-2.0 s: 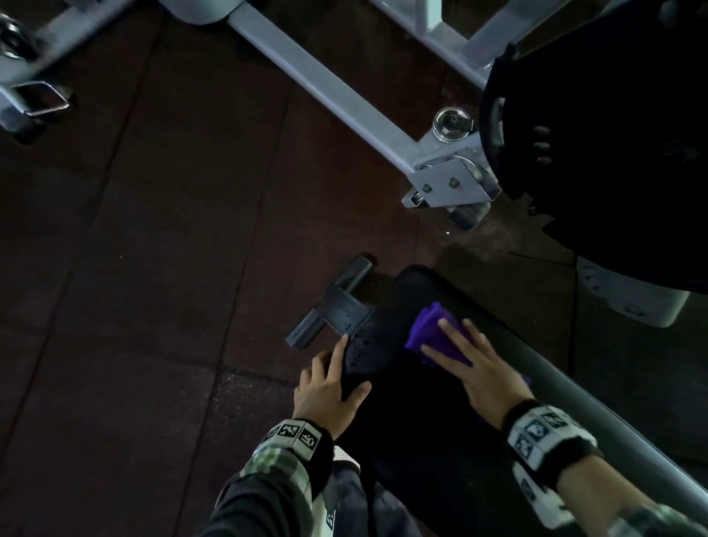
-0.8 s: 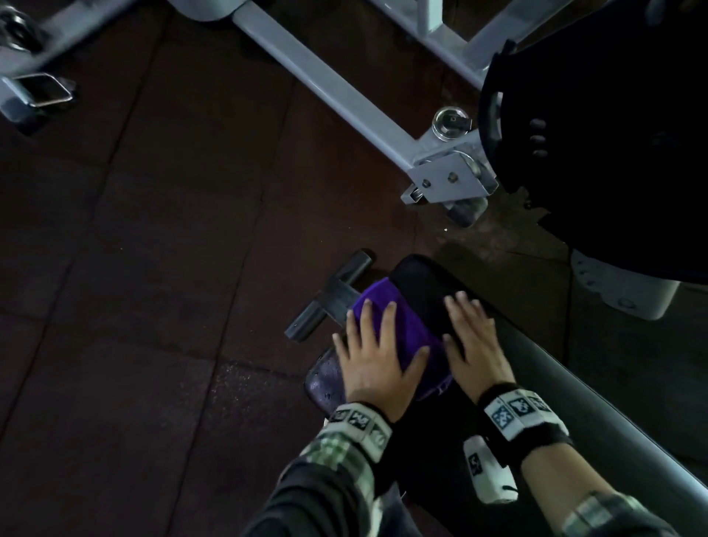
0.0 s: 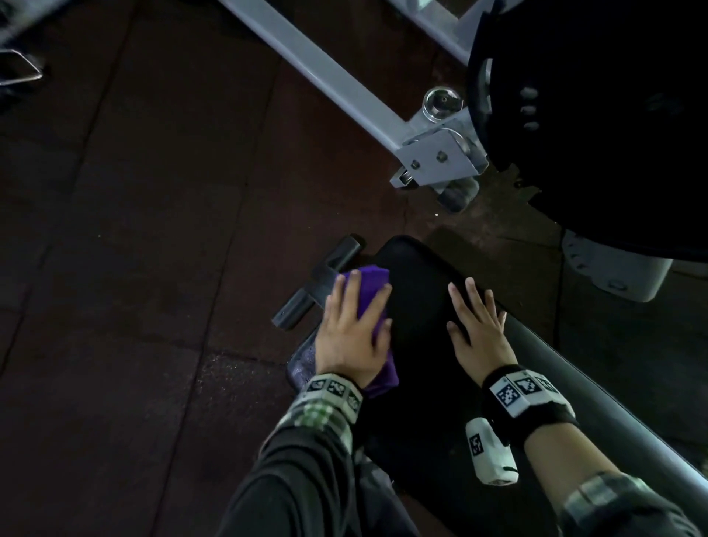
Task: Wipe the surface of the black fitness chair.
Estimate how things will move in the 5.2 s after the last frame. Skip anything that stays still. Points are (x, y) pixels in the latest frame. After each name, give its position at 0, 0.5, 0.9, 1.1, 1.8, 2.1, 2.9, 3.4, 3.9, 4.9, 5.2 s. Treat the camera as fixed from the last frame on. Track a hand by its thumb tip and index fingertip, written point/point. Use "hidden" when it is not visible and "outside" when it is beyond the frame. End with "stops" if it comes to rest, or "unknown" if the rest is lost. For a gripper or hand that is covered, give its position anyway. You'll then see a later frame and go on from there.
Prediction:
purple cleaning cloth: (371, 316) (377, 329) (326, 373) (377, 332) (396, 330) (418, 327) (491, 301) (518, 324) (389, 241) (360, 293) (374, 298)
left hand: (385, 324)/(382, 290) (398, 348)/(404, 306) (361, 391)/(348, 355) (404, 353)/(406, 316) (430, 360)/(421, 322) (388, 336)/(372, 289) (359, 353)/(335, 321) (358, 347)/(334, 325) (358, 353)/(334, 314) (324, 328)/(307, 296) (370, 276)/(362, 262)
right hand: (449, 323)/(450, 283) (449, 323)/(450, 283) (449, 322)/(449, 283) (448, 322)/(450, 281) (449, 323)/(451, 282) (405, 341)/(437, 296) (484, 294)/(472, 272) (510, 305)/(507, 295) (390, 245)/(379, 231) (342, 320)/(326, 308) (399, 269)/(388, 250)

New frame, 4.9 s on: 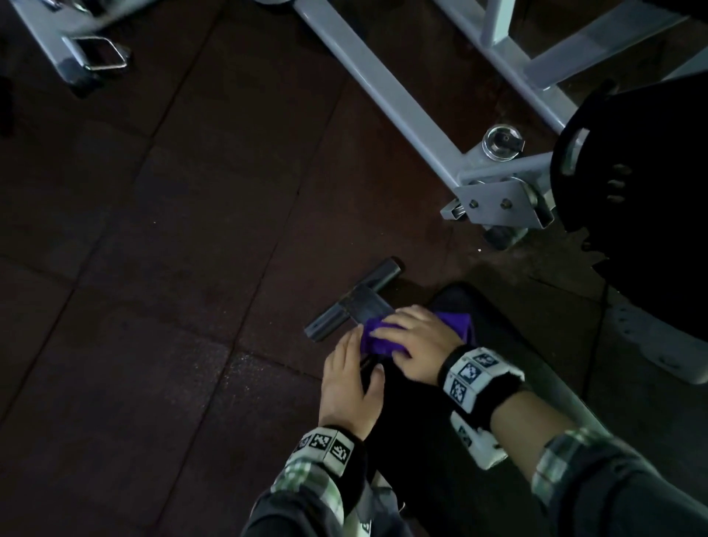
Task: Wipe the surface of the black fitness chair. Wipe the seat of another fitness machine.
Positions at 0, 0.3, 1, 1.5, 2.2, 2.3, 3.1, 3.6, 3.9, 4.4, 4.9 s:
purple cleaning cloth: (415, 334) (429, 341) (403, 375) (363, 408) (369, 434) (401, 476) (434, 505) outside hidden hidden hidden
left hand: (380, 366)/(362, 328) (430, 321)/(418, 302) (407, 344)/(371, 323) (370, 363)/(347, 343) (353, 415)/(320, 400) (379, 451)/(343, 437) (407, 478)/(372, 467) outside/(417, 523) unknown
right hand: (395, 360)/(378, 342) (459, 318)/(447, 295) (452, 338)/(456, 294) (453, 338)/(457, 296) (467, 389)/(466, 348) (471, 405)/(469, 364) (488, 456)/(482, 413) (503, 494)/(494, 446) unknown

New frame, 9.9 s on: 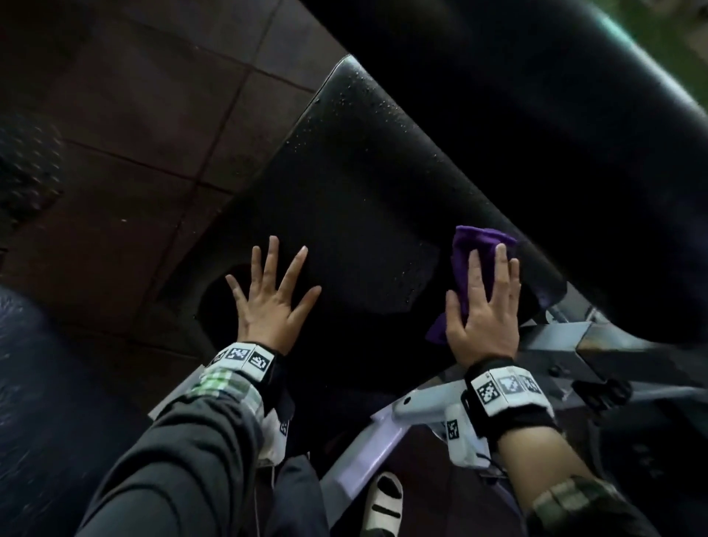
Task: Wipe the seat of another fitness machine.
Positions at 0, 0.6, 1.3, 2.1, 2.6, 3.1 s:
purple cleaning cloth: (476, 269) (507, 260) (519, 272) (521, 279) (497, 268) (423, 224)
left hand: (318, 291)/(301, 247) (319, 287)/(300, 243) (318, 287)/(301, 244) (307, 261)/(270, 222) (282, 253)/(240, 217) (280, 252)/(241, 217)
right hand: (451, 291)/(471, 253) (517, 243)/(534, 236) (519, 265)/(527, 248) (492, 302)/(512, 269) (516, 243)/(531, 244) (426, 260)/(411, 219)

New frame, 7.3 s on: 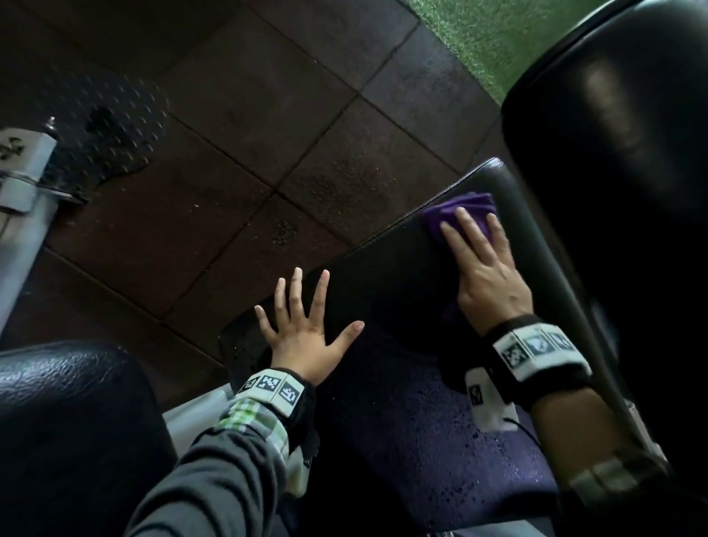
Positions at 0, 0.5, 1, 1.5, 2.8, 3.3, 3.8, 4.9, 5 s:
purple cleaning cloth: (461, 225) (469, 194) (494, 213) (510, 247) (454, 253) (464, 305) (411, 323) (469, 281) (429, 285)
right hand: (471, 272)/(448, 224) (464, 225)/(450, 173) (485, 224)/(495, 179) (505, 269)/(507, 218) (467, 304)/(436, 254) (486, 364)/(447, 316) (427, 373)/(396, 339) (480, 332)/(452, 290) (440, 335)/(411, 301)

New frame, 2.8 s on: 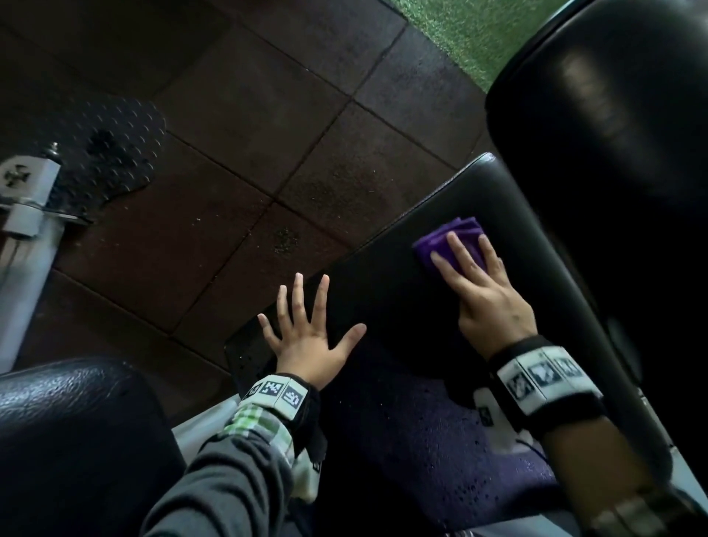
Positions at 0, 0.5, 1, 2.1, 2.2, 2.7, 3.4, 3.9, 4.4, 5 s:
purple cleaning cloth: (451, 250) (464, 302) (412, 323) (468, 277) (428, 284) (529, 328) (559, 379) (526, 423) (475, 416) (466, 396)
left hand: (361, 327)/(322, 275) (363, 328)/(324, 276) (365, 327)/(324, 275) (362, 329)/(325, 275) (364, 327)/(324, 275) (362, 328)/(325, 274) (363, 331)/(324, 276) (363, 330)/(324, 276) (366, 328)/(324, 276) (359, 351)/(322, 298)
right hand: (467, 301)/(433, 253) (490, 360)/(448, 314) (432, 372)/(398, 339) (482, 328)/(451, 287) (443, 333)/(411, 300) (532, 373)/(510, 326) (546, 407)/(544, 358) (528, 467)/(509, 422) (484, 463)/(458, 419) (472, 434)/(446, 399)

